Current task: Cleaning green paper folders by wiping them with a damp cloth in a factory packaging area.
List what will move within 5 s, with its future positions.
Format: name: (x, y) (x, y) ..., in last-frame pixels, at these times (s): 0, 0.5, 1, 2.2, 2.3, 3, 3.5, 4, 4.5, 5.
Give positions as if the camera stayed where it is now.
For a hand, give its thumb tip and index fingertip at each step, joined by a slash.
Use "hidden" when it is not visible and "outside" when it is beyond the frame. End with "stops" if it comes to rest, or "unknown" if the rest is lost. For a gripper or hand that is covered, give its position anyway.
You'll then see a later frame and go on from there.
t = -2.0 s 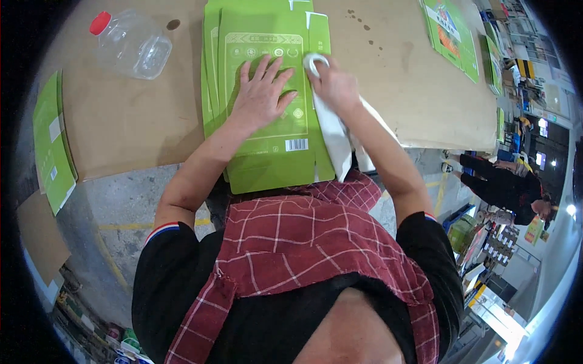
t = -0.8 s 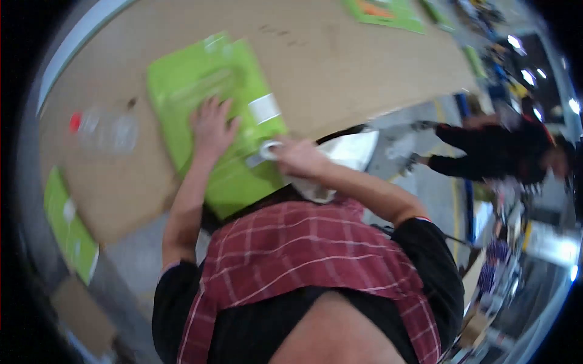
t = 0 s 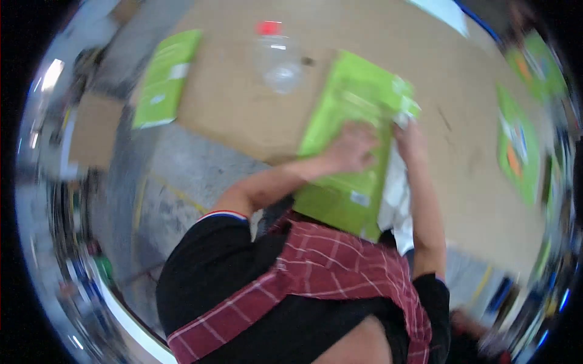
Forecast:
white cloth: (395, 187) (412, 175) (434, 200) (418, 243) (422, 244) (384, 229) (362, 231) (399, 197) (403, 169) (399, 167)
green paper folder: (167, 78) (167, 78) (159, 88) (464, 179) (466, 178) (360, 147) stops
green paper folder: hidden hidden hidden (464, 209) (463, 194) stops
left hand: (371, 159)/(378, 143) (177, 104)/(160, 114) (154, 121)/(151, 119) (438, 208)/(423, 217) (450, 206)/(435, 214) (343, 247)/(344, 243) (357, 160)/(368, 140) (356, 163)/(365, 141) (360, 163)/(368, 141) (361, 165)/(369, 143)
right hand: (394, 125)/(405, 122) (413, 109)/(427, 107) (479, 157)/(483, 153) (464, 233)/(456, 228) (465, 241)/(458, 235) (394, 204)/(399, 195) (362, 215)/(361, 210) (404, 144)/(406, 139) (412, 105)/(420, 102) (413, 112)/(421, 112)

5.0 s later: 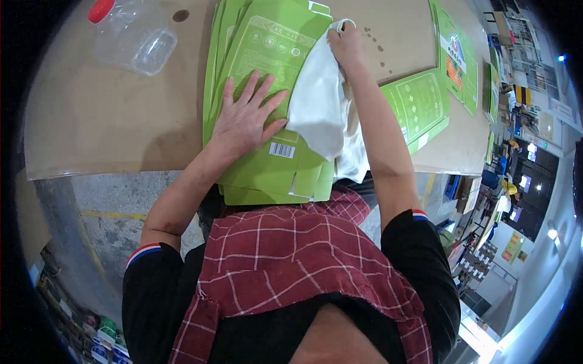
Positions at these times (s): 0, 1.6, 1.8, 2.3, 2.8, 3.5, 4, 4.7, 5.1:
white cloth: (325, 102) (301, 194) (325, 206) (341, 182) (342, 181) (345, 182) (355, 193) (360, 198) (389, 236)
green paper folder: (418, 107) (418, 107) (418, 107) (418, 107) (418, 128) (407, 98) (440, 119) (456, 119) (463, 110)
left hand: (282, 120)/(285, 91) (279, 116)/(281, 88) (271, 117)/(274, 88) (263, 112)/(269, 82) (298, 55)/(307, 33) (394, 54)/(381, 56) (433, 79)/(427, 74) (442, 78)/(437, 66) (392, 50)/(376, 26)
right hand: (331, 36)/(341, 35) (303, 140)/(308, 134) (339, 183)/(349, 170) (374, 147)/(391, 153) (373, 141)/(382, 141) (377, 138)/(378, 132) (384, 149)/(377, 141) (392, 157)/(386, 146) (392, 185)/(386, 167)

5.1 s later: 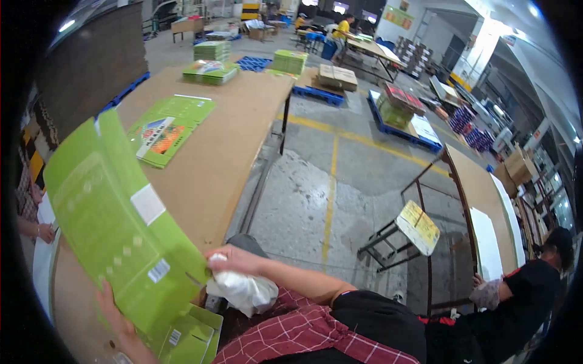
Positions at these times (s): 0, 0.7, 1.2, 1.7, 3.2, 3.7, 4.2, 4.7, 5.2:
white cloth: (242, 288) (231, 297) (195, 313) (197, 300) (165, 265) (170, 255) (172, 257) (173, 281) (201, 288)
clear plastic bottle with red cap: outside outside outside outside outside outside (112, 361) (119, 296) (124, 276)
green paper folder: (123, 223) (167, 331) (160, 325) stops
left hand: (104, 282)/(103, 273) (178, 344)/(161, 333) (189, 334)/(171, 324) (191, 334)/(173, 324) (185, 329)/(166, 321) (181, 330)/(163, 322) (113, 355)/outside (124, 299)/(116, 277) (138, 279)/(148, 257)
right hand: (209, 267)/(202, 263) (203, 271)/(197, 264) (177, 305)/(167, 303) (174, 293)/(165, 290) (222, 324)/(200, 313) (145, 227)/(150, 206) (147, 225)/(145, 222) (167, 263)/(158, 248) (196, 268)/(185, 255)

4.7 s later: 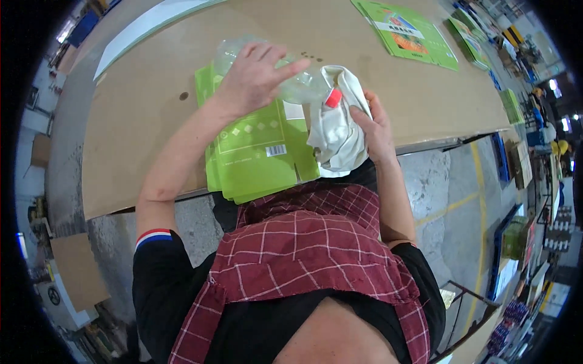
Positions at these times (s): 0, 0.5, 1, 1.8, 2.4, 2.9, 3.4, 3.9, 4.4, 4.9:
white cloth: (339, 123) (348, 154) (356, 157) (330, 168) (335, 171) (313, 159) (312, 156) (322, 149) (323, 133) (307, 111)
clear plastic bottle with red cap: (276, 73) (314, 69) (212, 85) (139, 144) stops
left hand: (275, 80)/(304, 61) (324, 86)/(361, 88) (216, 99)/(198, 68) (315, 137)/(327, 121) (267, 124)/(264, 107) (270, 130)/(267, 111) (266, 127)/(262, 109) (265, 129)/(260, 113) (266, 129)/(261, 113) (268, 126)/(264, 109)
right hand: (351, 108)/(353, 91) (363, 139)/(361, 121) (378, 154)/(368, 133) (348, 158)/(338, 150) (340, 144)/(342, 135) (283, 130)/(294, 127) (287, 125)/(301, 125) (294, 130)/(299, 123) (295, 128)/(295, 123) (265, 75)/(274, 72)

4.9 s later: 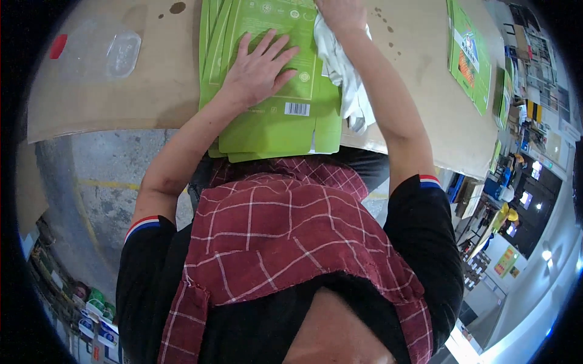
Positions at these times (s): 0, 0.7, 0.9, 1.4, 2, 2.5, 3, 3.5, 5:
white cloth: (344, 75) (329, 162) (332, 161) (349, 152) (321, 74) (312, 142) (334, 126) (349, 131) (359, 148)
green paper folder: hidden hidden hidden (266, 60) (266, 60) (266, 60) (304, 64) (178, 16) (272, 42)
green paper folder: (281, 66) (269, 66) (249, 56) outside (212, 28) (193, 46) (255, 50) (170, 11) (271, 38)
left hand: (292, 70)/(298, 46) (232, 31)/(203, 9) (192, 22)/(189, 8) outside outside outside (209, 11)/(214, 15) outside (219, 14)/(220, 9)
right hand: (318, 4)/(329, 5) (309, 122)/(319, 113) (328, 121)/(328, 114) (348, 109)/(354, 98) (327, 2)/(335, 1) (293, 105)/(301, 95) (334, 55)/(327, 51) (383, 73)/(374, 67) (391, 96)/(383, 91)

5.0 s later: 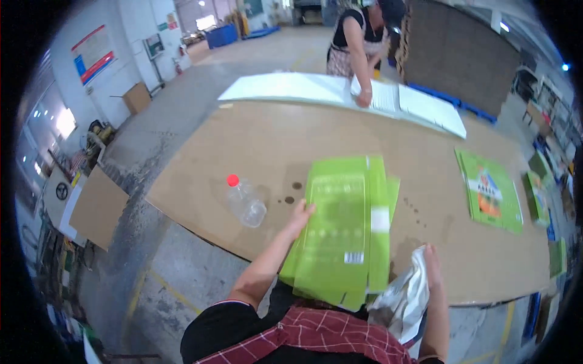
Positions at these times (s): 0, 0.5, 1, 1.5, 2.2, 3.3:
white cloth: (405, 296) (389, 279) (408, 275) (401, 275) (398, 289) (414, 216)
stack of green paper folders: (342, 244) (334, 238) (379, 207) (372, 202) (359, 228) (358, 232)
green paper folder: (344, 226) (328, 232) (366, 193) (363, 205) (365, 222) (360, 241)
left hand: (315, 206)/(315, 204) (310, 210)/(315, 215) (326, 188)/(328, 170) (323, 219)/(324, 195) (353, 228)/(355, 222) (344, 238)/(332, 233)
right hand: (421, 250)/(418, 251) (372, 235)/(365, 240) (410, 229)/(418, 207) (382, 253)/(398, 221) (399, 256)/(400, 253) (381, 191)/(388, 186)

